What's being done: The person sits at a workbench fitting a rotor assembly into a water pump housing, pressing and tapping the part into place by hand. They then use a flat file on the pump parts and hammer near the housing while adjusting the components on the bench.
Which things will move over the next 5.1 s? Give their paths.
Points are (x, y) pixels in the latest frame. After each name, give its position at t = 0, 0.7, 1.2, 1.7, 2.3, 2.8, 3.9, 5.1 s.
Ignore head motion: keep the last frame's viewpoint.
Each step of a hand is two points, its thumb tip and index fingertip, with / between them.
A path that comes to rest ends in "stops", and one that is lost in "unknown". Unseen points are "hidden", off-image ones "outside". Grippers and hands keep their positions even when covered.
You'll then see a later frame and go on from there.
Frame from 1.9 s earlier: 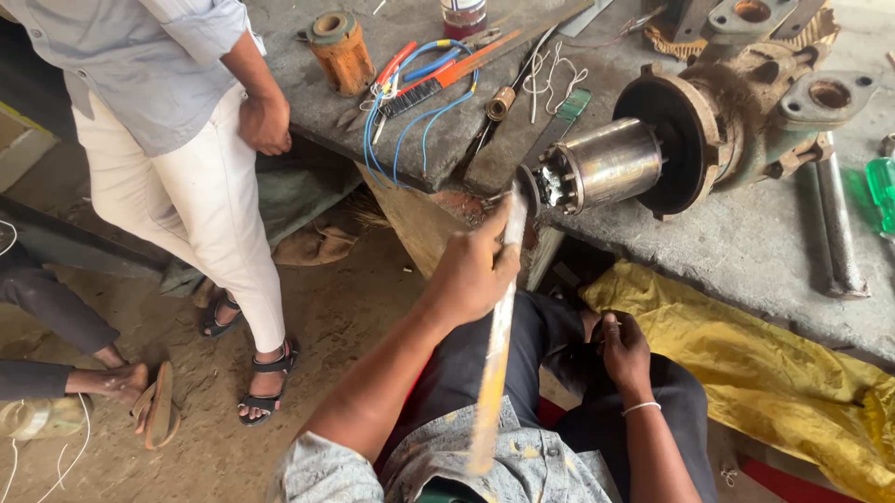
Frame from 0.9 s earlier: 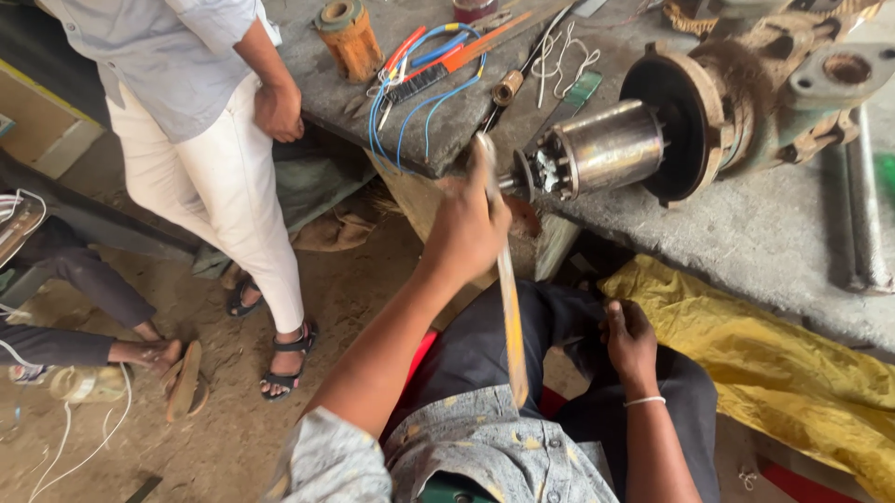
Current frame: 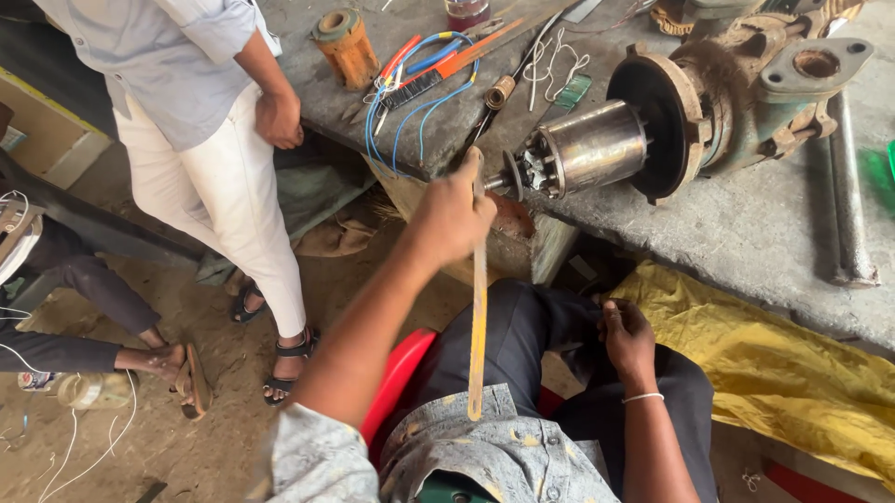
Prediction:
flat steel hacksaw blade: (480, 284) (521, 348) (496, 263) (498, 239) (556, 323) (555, 326) (615, 346) (625, 329)
left hand: (483, 200)/(469, 147) (523, 288)/(501, 226) (491, 212)/(498, 193) (499, 201)/(511, 186) (561, 320)/(559, 304) (590, 288)/(591, 280) (610, 104)/(606, 92) (642, 50)/(638, 42)
right hand: (605, 301)/(601, 303) (604, 305)/(603, 306) (609, 308)/(609, 310) (606, 309)/(610, 310) (552, 353)/(538, 334) (549, 338)/(537, 342) (574, 338)/(569, 333) (586, 328)/(584, 323)

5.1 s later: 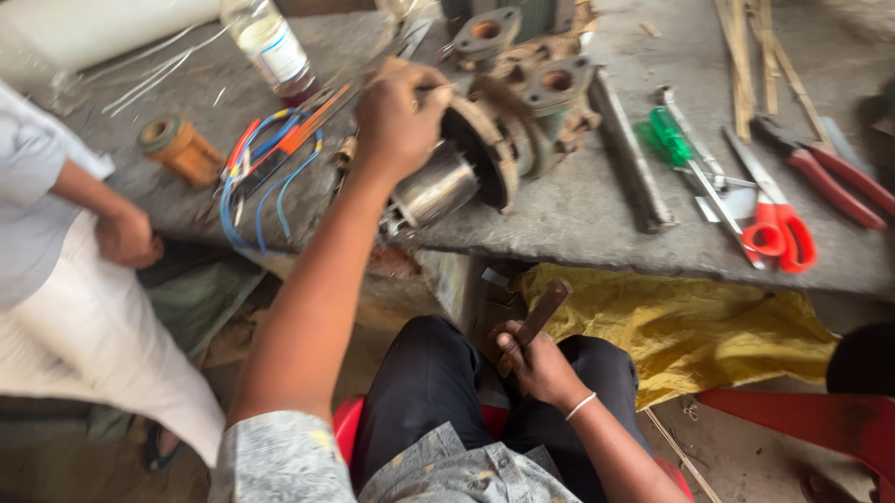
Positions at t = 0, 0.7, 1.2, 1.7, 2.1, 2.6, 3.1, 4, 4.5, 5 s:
flat steel hacksaw blade: (531, 326) (584, 305) (572, 329) (593, 317) (697, 296) (677, 296) (620, 339) (522, 349) (567, 345) (640, 265)
left hand: (445, 92)/(440, 87) (296, 344)/(301, 340) (276, 246)/(281, 235) (495, 184)/(443, 83) (500, 191)/(451, 94) (501, 193)/(454, 98) (496, 195)/(450, 98) stops
right hand: (498, 337)/(498, 333) (532, 328)/(527, 326) (520, 341)/(520, 331) (532, 331)/(533, 327) (616, 264)/(669, 227) (598, 252)/(614, 256) (575, 275)/(587, 280) (526, 293)/(522, 286) (549, 286)/(544, 277) (563, 224)/(562, 223)

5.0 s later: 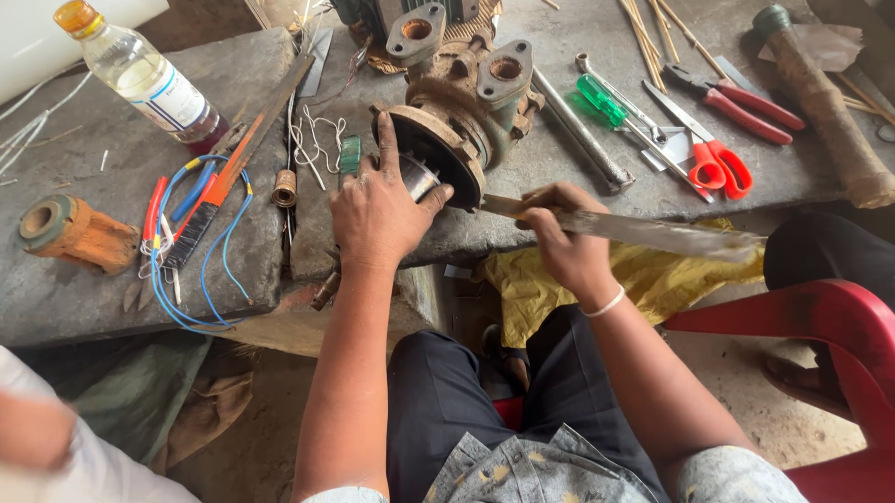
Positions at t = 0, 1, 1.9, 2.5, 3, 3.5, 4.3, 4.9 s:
flat steel hacksaw blade: (622, 228) (636, 231) (605, 264) (646, 192) (640, 84) (647, 106) stops
ribbed green motor stator housing: (410, 17) (410, 17) (410, 17) (410, 17) (410, 17) (410, 17) outside outside
left hand: (453, 192)/(379, 109) (451, 193)/(379, 111) (456, 190)/(383, 110) (457, 190)/(385, 112) (463, 189)/(400, 120) (382, 80)/(353, 53) (411, 27)/(377, 7) (427, 43)/(406, 34)
right hand: (534, 207)/(532, 205) (541, 204)/(538, 205) (547, 201)/(552, 201) (642, 156)/(635, 162) (655, 121)/(676, 99) outside outside outside

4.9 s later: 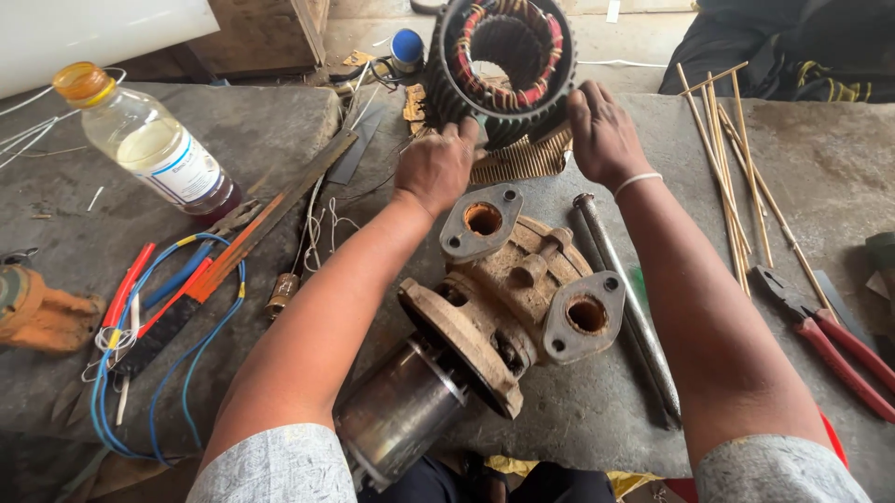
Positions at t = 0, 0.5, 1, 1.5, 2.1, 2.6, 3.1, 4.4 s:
rusty pump housing with steel rotor: (473, 333) (473, 333) (473, 333) (473, 333) (473, 333) (473, 333) (493, 322) (470, 328)
ribbed green motor stator housing: (501, 70) (524, 87) (525, 104) (527, 122) (530, 130) (534, 151) stops
steel tubular socket wrench: (629, 307) (629, 307) (621, 287) (623, 276) (652, 319) (671, 408) stops
right hand: (577, 94)/(575, 106) (598, 135)/(590, 133) (617, 280)/(620, 252) (637, 317)/(641, 275) (650, 368)/(669, 330) (647, 380)/(654, 357) (671, 273)/(621, 285) (721, 371)/(755, 350)

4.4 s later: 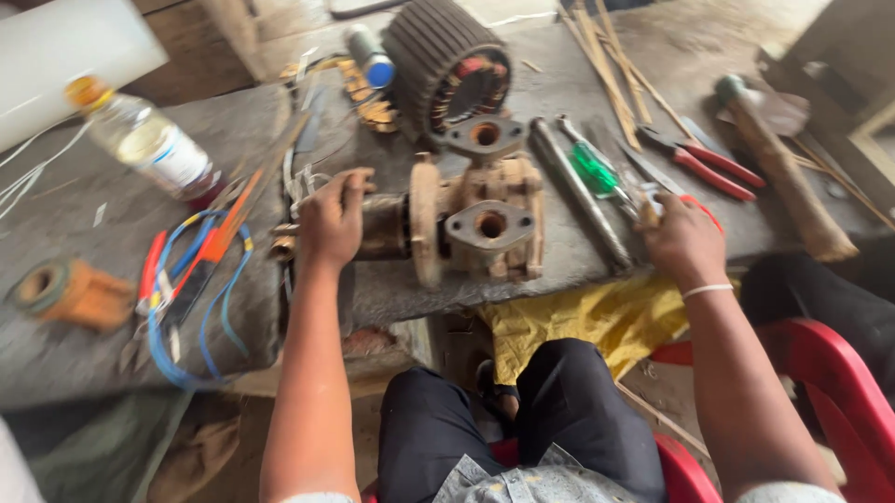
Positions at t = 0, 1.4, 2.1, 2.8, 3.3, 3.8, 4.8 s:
flat steel hacksaw blade: (643, 200) (617, 277) (723, 274) (576, 259) (636, 280) (735, 261) (586, 306)
left hand: (358, 171)/(365, 165) (462, 303)/(436, 268) (466, 293)/(422, 280) (468, 282)/(424, 270) (471, 280)/(430, 268) (467, 280)/(406, 262) (457, 255)/(417, 234)
right hand: (642, 219)/(662, 195) (638, 299)/(609, 267) (725, 279)/(727, 273) (647, 309)/(616, 273) (701, 304)/(670, 277) (736, 272)/(720, 250) (600, 323)/(603, 309)

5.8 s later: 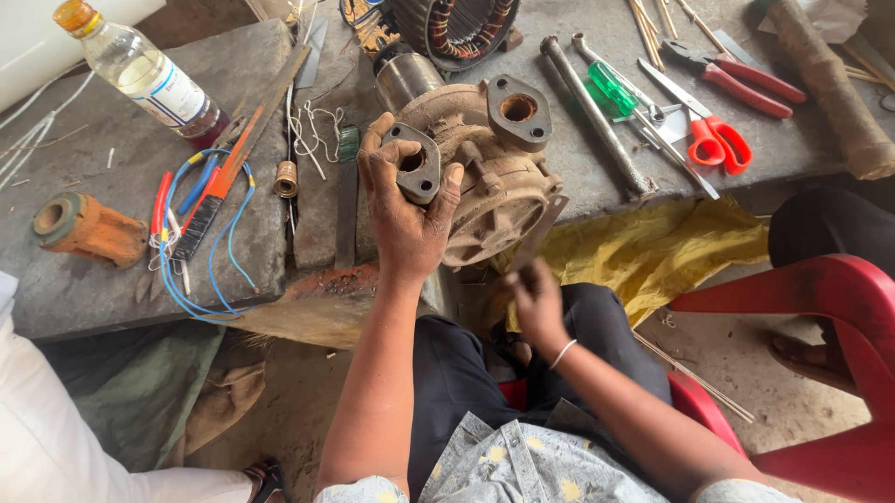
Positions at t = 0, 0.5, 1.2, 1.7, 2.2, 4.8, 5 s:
flat steel hacksaw blade: (524, 258) (576, 264) (606, 157) (617, 129) (691, 246) (488, 354) (583, 307)
rusty pump housing with steel rotor: (454, 144) (456, 144) (451, 142) (452, 142) (448, 143) hidden (501, 155)
left hand: (460, 171)/(418, 149) (464, 168)/(424, 146) (419, 160)/(434, 144) (426, 157)/(448, 139) (415, 163)/(440, 139) unknown
right hand: (505, 278)/(508, 273) (551, 288)/(544, 282) (619, 172)/(592, 157) (623, 149)/(597, 139) (707, 271)/(693, 262) (480, 361)/(482, 369) (580, 308)/(570, 313)

